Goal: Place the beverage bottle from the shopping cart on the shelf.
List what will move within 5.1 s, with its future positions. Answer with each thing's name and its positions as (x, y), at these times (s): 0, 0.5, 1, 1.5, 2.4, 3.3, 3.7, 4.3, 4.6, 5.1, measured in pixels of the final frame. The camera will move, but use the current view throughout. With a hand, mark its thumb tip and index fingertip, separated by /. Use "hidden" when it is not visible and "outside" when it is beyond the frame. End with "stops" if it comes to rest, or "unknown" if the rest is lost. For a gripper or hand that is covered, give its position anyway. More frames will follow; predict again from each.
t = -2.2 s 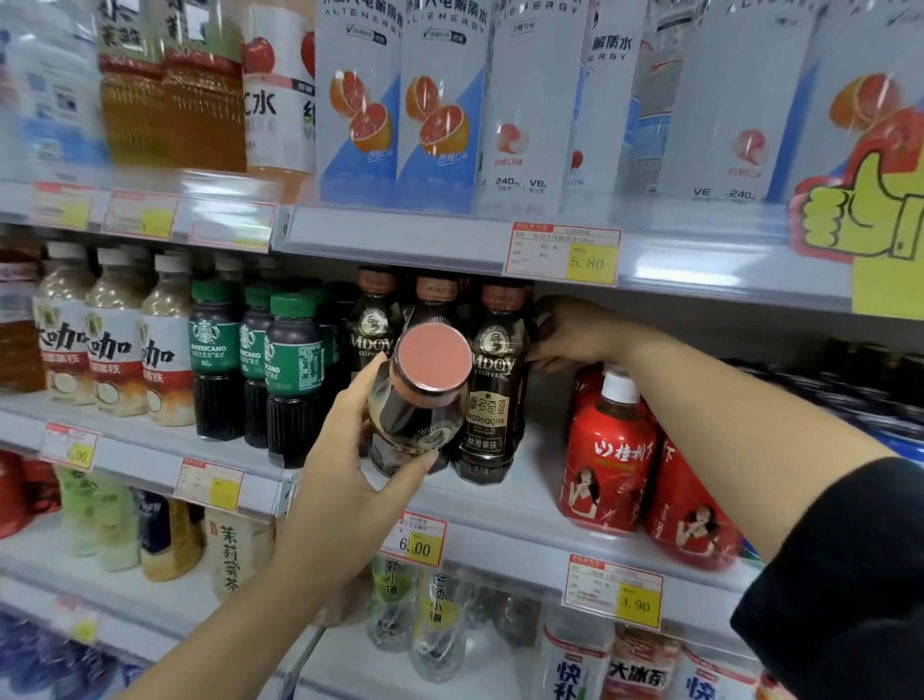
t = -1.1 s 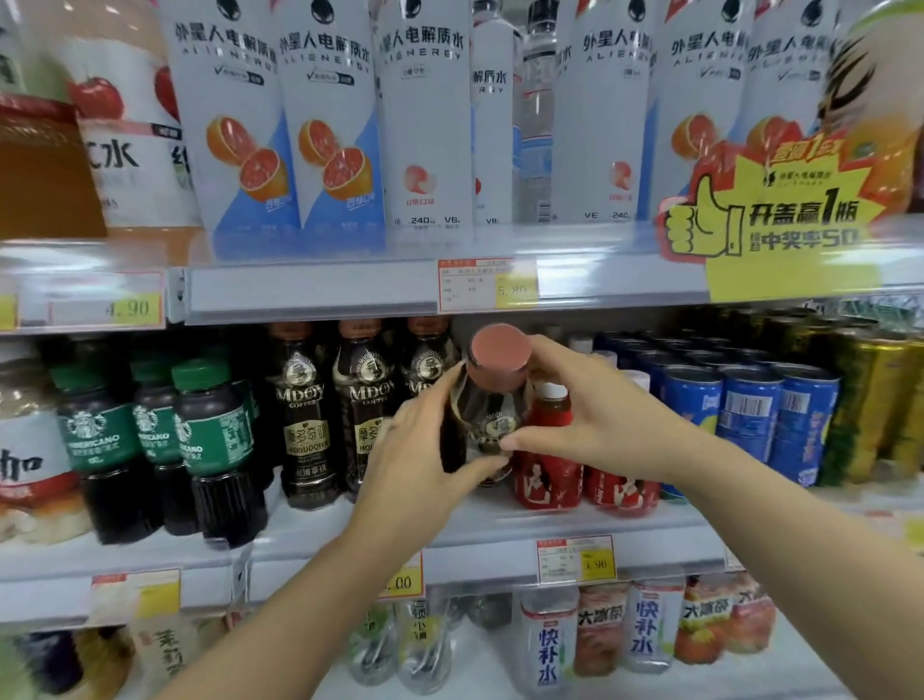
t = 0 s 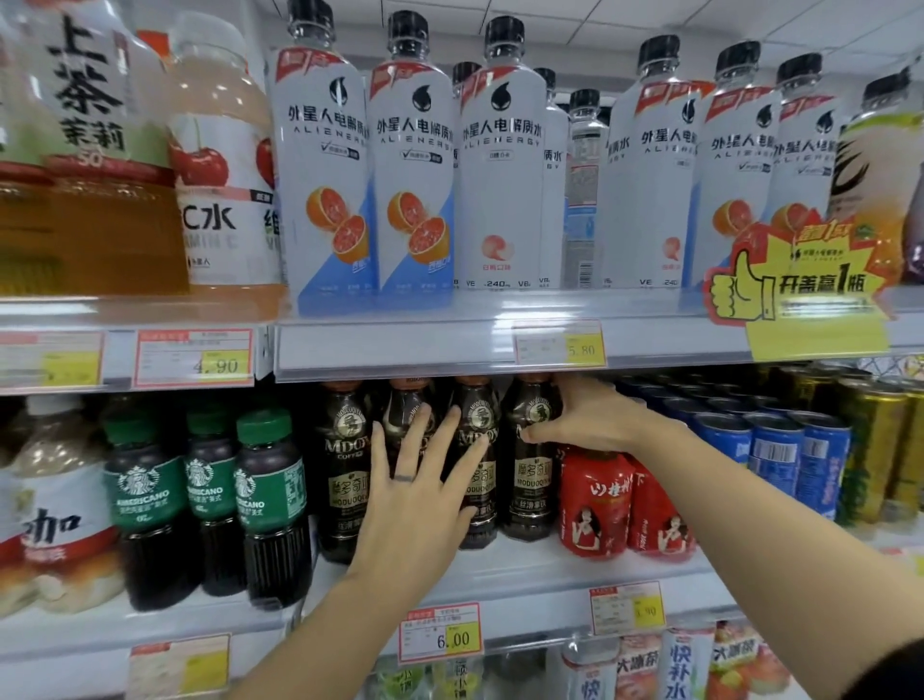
dark MDOY coffee bottle with brown cap: (531, 462) (529, 428) (526, 446) stops
left hand: (467, 517)/(475, 432) (422, 508)/(392, 422) (431, 509)/(405, 423) (403, 509)/(345, 440) (336, 486)/(333, 438) (369, 432)/(322, 394) (363, 431)/(326, 388) (412, 492)/(418, 407) (407, 492)/(409, 405) (257, 531)/(268, 491)
right hand: (517, 427)/(523, 372) (460, 459)/(471, 393) (469, 462)/(479, 393) (411, 509)/(445, 440) (449, 482)/(479, 426) (471, 474)/(470, 413) (468, 474)/(467, 414) (527, 460)/(522, 381) (533, 442)/(524, 381) (310, 543)/(320, 472)

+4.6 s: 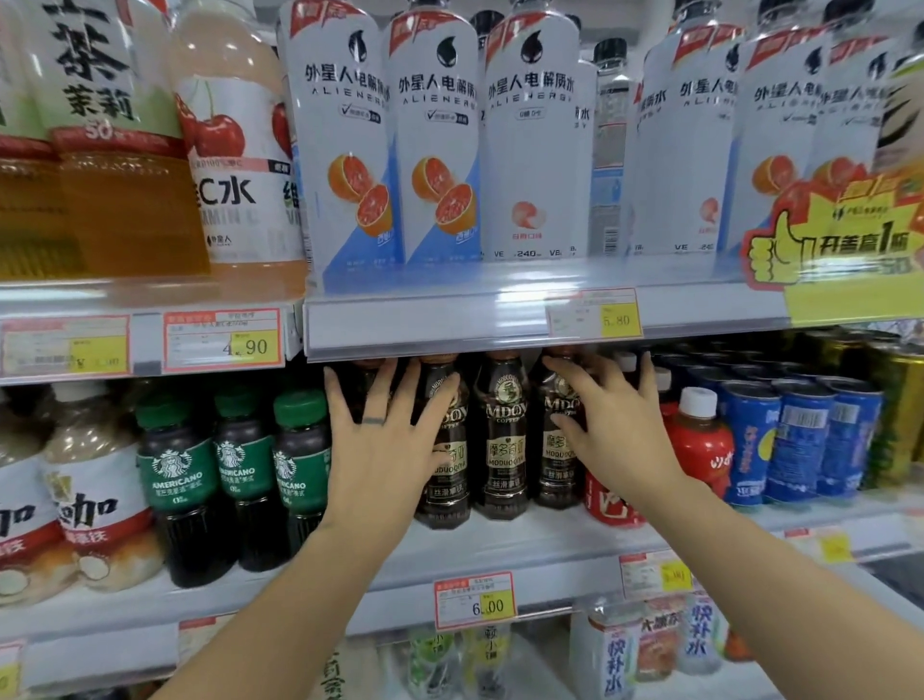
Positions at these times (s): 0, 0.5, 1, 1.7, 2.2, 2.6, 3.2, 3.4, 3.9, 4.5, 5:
Starbucks Americano bottle with green cap: (305, 473) (305, 473) (301, 485) (301, 474) (293, 490) (319, 483) (260, 481) (257, 478) (260, 476) (277, 483) (268, 479)
Starbucks Americano bottle with green cap: (183, 488) (183, 488) (173, 475) (198, 469) (220, 465) (216, 462) (200, 477) (200, 483) (185, 477) (190, 481) (207, 474)
Starbucks Americano bottle with green cap: (250, 476) (250, 476) (250, 476) (257, 471) (278, 465) (281, 459) (234, 391) stops
left hand: (435, 467)/(434, 381) (295, 509)/(302, 470) (223, 507)/(185, 436) (241, 526)/(221, 460) (269, 551)/(253, 447) (286, 542)/(284, 436) (224, 536)/(197, 458) (222, 542)/(198, 459) (237, 521)/(158, 448) (227, 522)/(158, 448) (233, 518)/(161, 428)
right hand: (558, 414)/(549, 354) (348, 520)/(353, 450) (285, 511)/(330, 423) (291, 515)/(322, 418) (289, 532)/(308, 435) (309, 525)/(334, 429) (258, 519)/(277, 421) (261, 502)/(282, 411) (253, 502)/(285, 417) (267, 525)/(292, 445) (264, 512)/(277, 431)

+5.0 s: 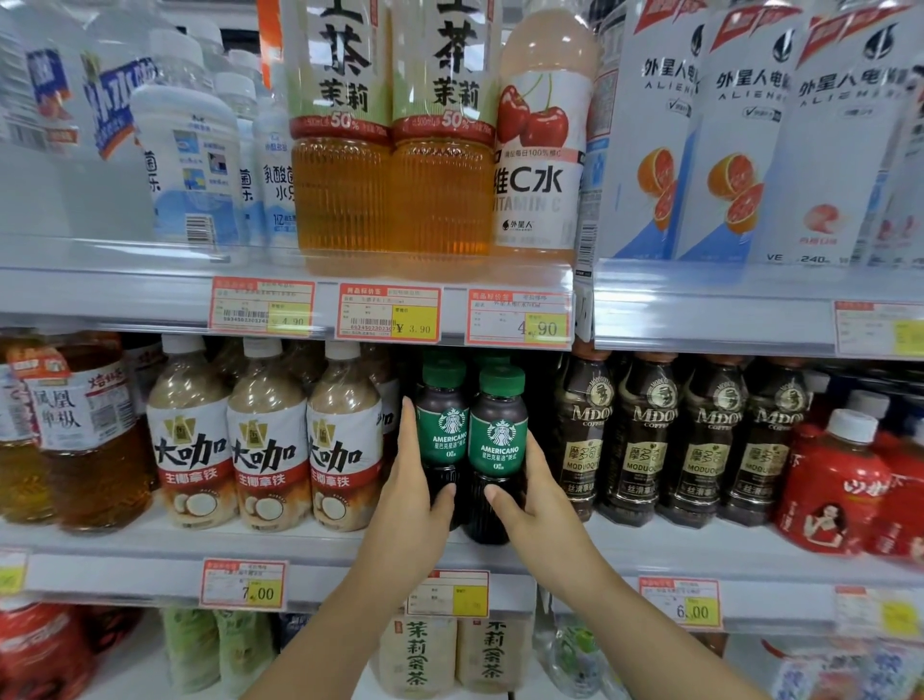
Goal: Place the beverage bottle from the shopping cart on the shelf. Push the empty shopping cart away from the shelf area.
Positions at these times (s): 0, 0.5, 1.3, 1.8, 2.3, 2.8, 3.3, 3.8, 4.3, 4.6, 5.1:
left hand: (451, 483)/(407, 392) (458, 480)/(425, 386) (458, 474)/(412, 398) (454, 474)/(415, 401) (339, 503)/(298, 435) (280, 480)/(226, 429) (257, 500)/(224, 445) outside outside outside unknown
right hand: (487, 481)/(505, 408) (484, 478)/(496, 413) (477, 476)/(498, 407) (474, 475)/(497, 407) (325, 440)/(341, 357) (337, 429)/(320, 358) (307, 482)/(291, 413) outside outside outside unknown

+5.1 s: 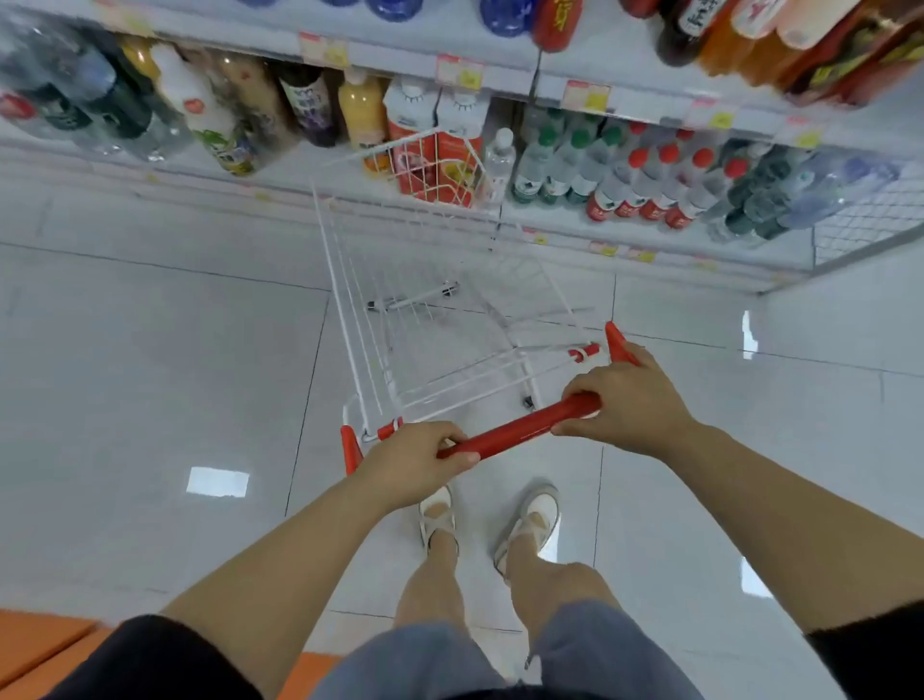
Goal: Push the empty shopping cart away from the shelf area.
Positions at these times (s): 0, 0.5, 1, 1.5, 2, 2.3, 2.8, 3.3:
white wire shopping cart with red handle: (450, 310) (799, 353) outside outside outside outside outside outside
left hand: (479, 448)/(475, 445) (707, 451)/(693, 426) outside outside outside outside outside outside
right hand: (546, 421)/(558, 402) (783, 493)/(788, 489) outside outside outside outside outside outside

